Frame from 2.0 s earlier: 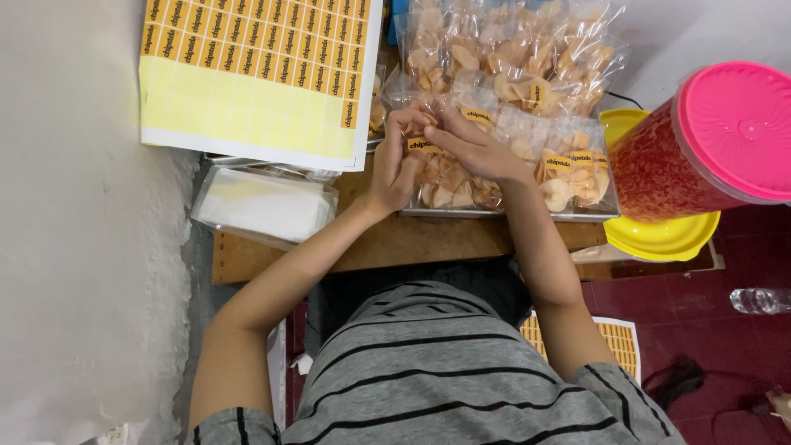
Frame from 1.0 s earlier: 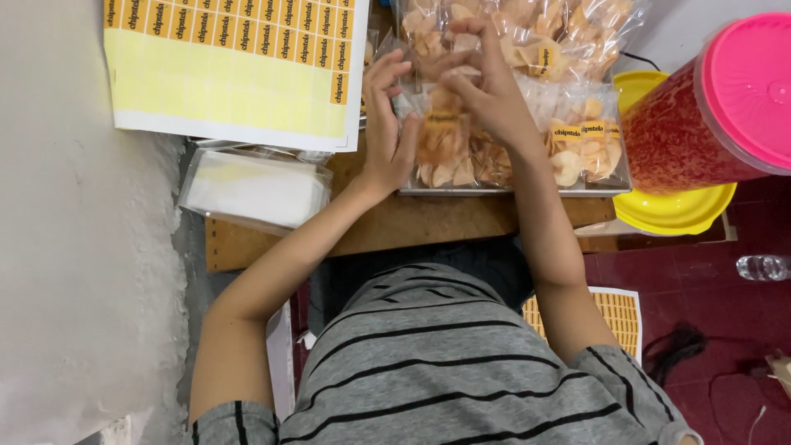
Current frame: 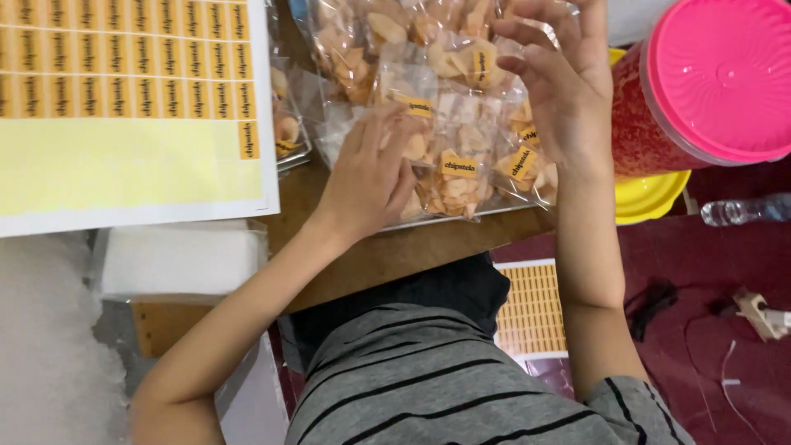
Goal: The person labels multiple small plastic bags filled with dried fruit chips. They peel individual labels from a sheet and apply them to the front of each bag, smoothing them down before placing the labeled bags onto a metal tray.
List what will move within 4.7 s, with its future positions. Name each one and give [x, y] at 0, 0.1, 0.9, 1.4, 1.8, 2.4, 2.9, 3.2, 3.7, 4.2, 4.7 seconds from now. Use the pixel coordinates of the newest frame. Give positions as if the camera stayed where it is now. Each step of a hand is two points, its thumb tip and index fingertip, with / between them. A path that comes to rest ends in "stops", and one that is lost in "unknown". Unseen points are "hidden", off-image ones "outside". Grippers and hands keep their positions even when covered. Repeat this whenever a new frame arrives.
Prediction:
clear bag of fruit chips: [534, 22] [534, 22] [534, 22] [534, 22] outside [545, 18] [521, 70] [417, 97] hidden hidden hidden
left hand: [405, 159]/[422, 127] [419, 139]/[417, 100] [456, 110]/[432, 49] [484, 122]/[455, 48] [473, 121]/[505, 55] [500, 106]/[499, 54] [495, 100]/[471, 15] [413, 118]/[356, 29] [483, 118]/[476, 54] [448, 103]/[471, 50] [460, 73]/[482, 64]
right hand: [529, 48]/outside [527, 36]/outside [473, 104]/[501, 36] [523, 51]/outside [523, 51]/outside outside [562, 35]/outside [459, 74]/[477, 15] [500, 122]/[493, 93] [529, 103]/[511, 103] [514, 91]/[495, 76]

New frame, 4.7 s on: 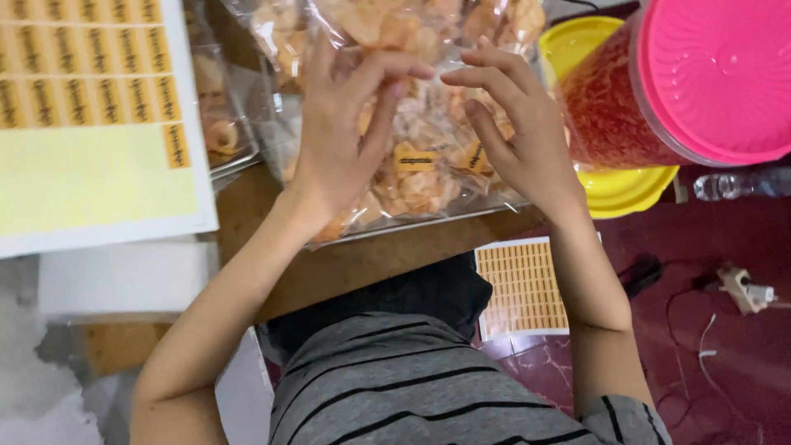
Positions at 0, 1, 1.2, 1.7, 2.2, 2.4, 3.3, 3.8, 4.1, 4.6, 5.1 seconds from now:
clear bag of fruit chips: hidden [300, 151] [300, 151] [300, 151] [300, 151] [300, 151] [300, 151] [300, 151] [300, 151] [315, 158] [326, 137]
orange chipstela label sticker: [176, 146] [176, 146] [176, 146] [176, 146] [172, 139] [168, 144] [167, 139] [92, 121] [254, 128] [332, 109] [346, 102]
left hand: [398, 81]/[424, 70] [111, 204]/[52, 167] [13, 229]/outside [156, 186]/[129, 135] [166, 176]/[158, 153] [153, 180]/[154, 156] [148, 174]/[144, 162] [19, 170]/[12, 169] [180, 163]/[144, 147] [323, 182]/[275, 117] [332, 166]/[323, 120]
right hand: [469, 97]/[446, 80] [283, 147]/[246, 90] [222, 177]/[165, 132] [158, 183]/[102, 87] [153, 174]/[85, 80] [153, 176]/[79, 87] [183, 169]/[100, 91] [187, 157]/[157, 122] [208, 112]/[209, 100] [325, 117]/[320, 90] [340, 110]/[343, 110]

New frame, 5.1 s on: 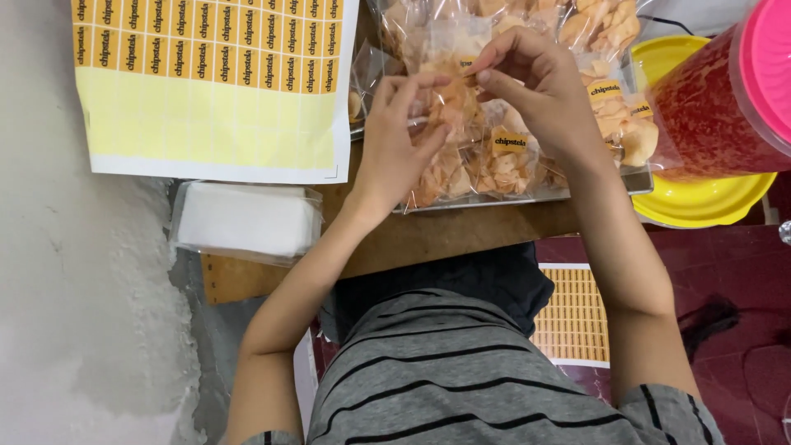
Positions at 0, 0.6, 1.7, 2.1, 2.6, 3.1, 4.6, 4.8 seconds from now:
clear bag of fruit chips: [450, 101] [449, 108] [445, 110] [451, 105] [451, 102] [444, 102] [445, 87] [445, 86]
orange chipstela label sticker: [470, 74] [453, 127] [446, 129] [450, 125] [453, 122] [443, 122] [442, 98] [440, 97]
left hand: [450, 127]/[453, 84] [458, 145]/[453, 84] [447, 138]/[456, 95] [439, 126]/[453, 92] [437, 125]/[451, 92] [429, 121]/[435, 88] [446, 104]/[441, 69] [446, 108]/[445, 67]
right hand: [475, 72]/[479, 72] [459, 125]/[481, 109] [451, 126]/[483, 128] [452, 131]/[467, 112] [450, 131]/[453, 114] [458, 121]/[462, 91] [451, 97]/[457, 72] [452, 87]/[455, 64]

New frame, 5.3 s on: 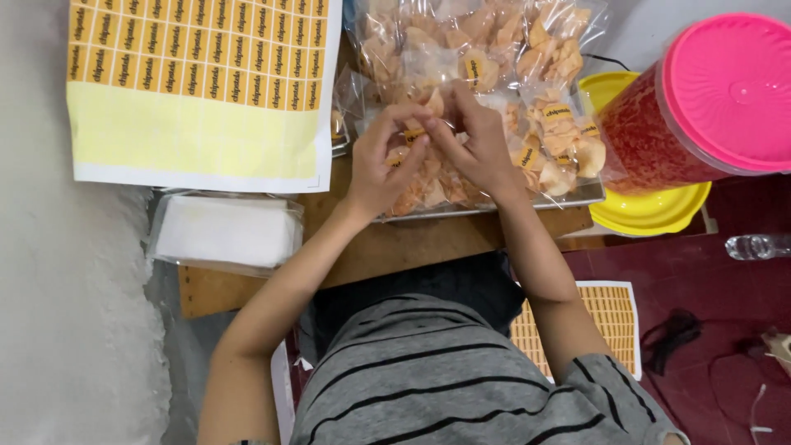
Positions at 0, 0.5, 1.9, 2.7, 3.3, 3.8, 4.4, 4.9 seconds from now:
clear bag of fruit chips: [421, 121] [418, 116] [424, 109] stops
orange chipstela label sticker: [415, 131] [410, 127] hidden [423, 114] [422, 126] [418, 120] [424, 115] [428, 118]
right hand: [426, 116]/[425, 109] [429, 122]/[422, 104] [430, 125]/[428, 105] [434, 122]/[429, 97] [428, 122]/[429, 103] [429, 123]/[429, 103] [423, 133]/[419, 97] [431, 133]/[425, 103]

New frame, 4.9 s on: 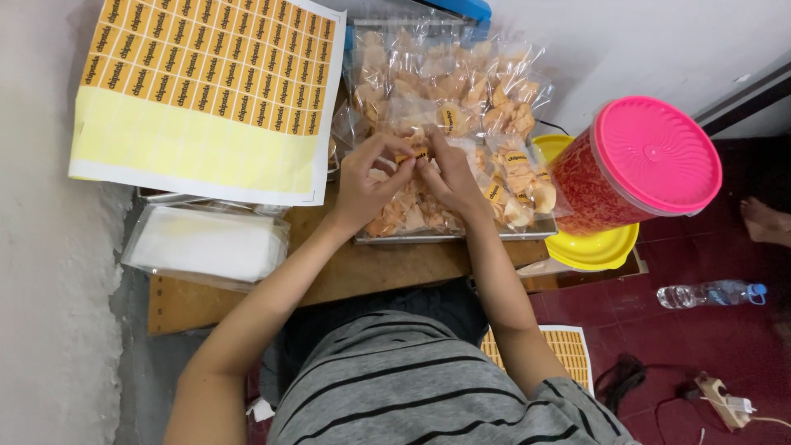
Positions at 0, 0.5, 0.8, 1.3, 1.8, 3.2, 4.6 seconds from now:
clear bag of fruit chips: [410, 145] [405, 146] [406, 143] [406, 141] [413, 141] [368, 137] [368, 137]
orange chipstela label sticker: [413, 153] [401, 155] [403, 153] [404, 150] [417, 153] [376, 121] [376, 121]
left hand: [418, 160]/[414, 153] [411, 156]/[415, 160] [408, 155]/[418, 159] [414, 160]/[409, 127] [421, 166]/[375, 94] [472, 156]/[479, 113] [420, 109]/[438, 81]
right hand: [418, 162]/[414, 137] [412, 160]/[414, 154] [413, 162]/[413, 158] [418, 152]/[414, 136] [413, 153]/[420, 126] [526, 96]/[525, 101] [458, 113]/[445, 85]

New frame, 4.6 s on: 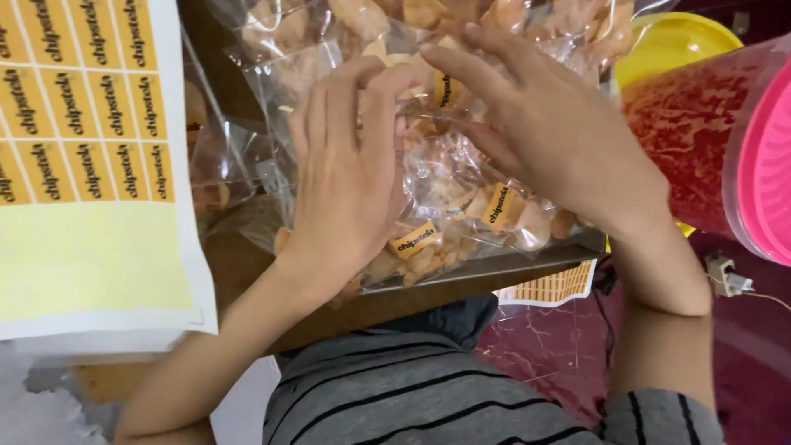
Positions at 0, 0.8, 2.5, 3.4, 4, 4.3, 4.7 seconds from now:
clear bag of fruit chips: hidden hidden hidden [519, 170] [513, 175] [515, 177] [544, 203]
left hand: [377, 131]/[412, 82] [443, 179]/[442, 101] [384, 182]/[498, 176] [340, 150]/[392, 56] [477, 253]/[484, 186] [455, 248]/[471, 173] [483, 227]/[484, 171]
right hand: [458, 124]/[435, 55] [457, 141]/[428, 71] unknown

